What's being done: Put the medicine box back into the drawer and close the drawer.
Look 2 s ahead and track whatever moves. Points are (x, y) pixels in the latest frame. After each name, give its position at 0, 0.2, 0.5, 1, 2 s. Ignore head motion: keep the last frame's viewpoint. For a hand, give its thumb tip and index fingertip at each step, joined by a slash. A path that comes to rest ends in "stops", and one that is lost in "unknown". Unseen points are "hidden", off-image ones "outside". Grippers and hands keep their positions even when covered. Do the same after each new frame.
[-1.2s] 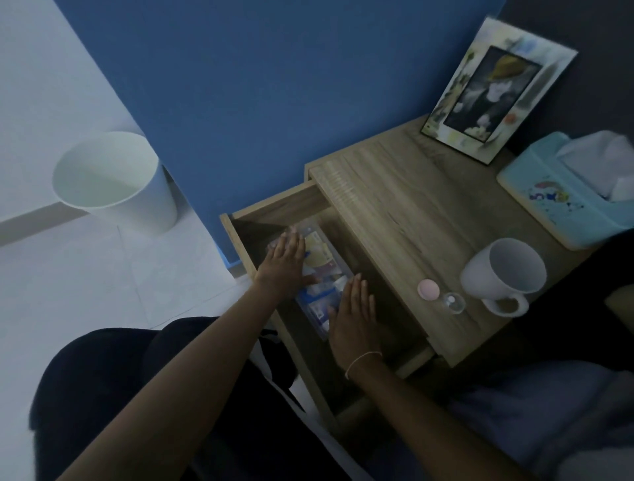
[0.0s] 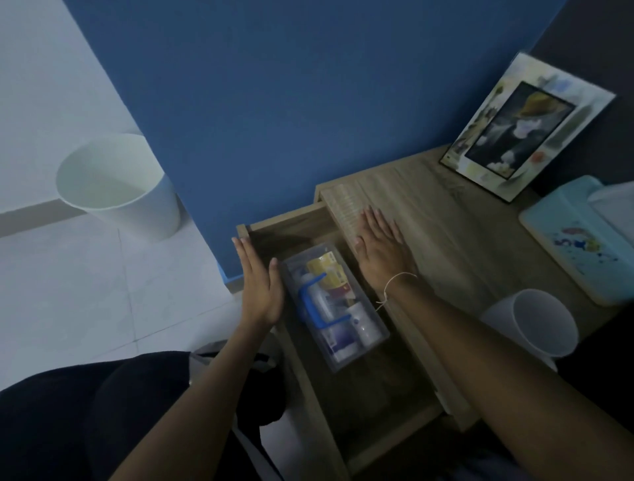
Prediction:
wooden nightstand drawer: (335, 342) (346, 337) (354, 328) (375, 317) (370, 311)
left hand: (272, 257)/(243, 236) (271, 252)/(257, 227) (304, 250)/(286, 225) (330, 272)/(327, 225) (328, 272)/(322, 238)

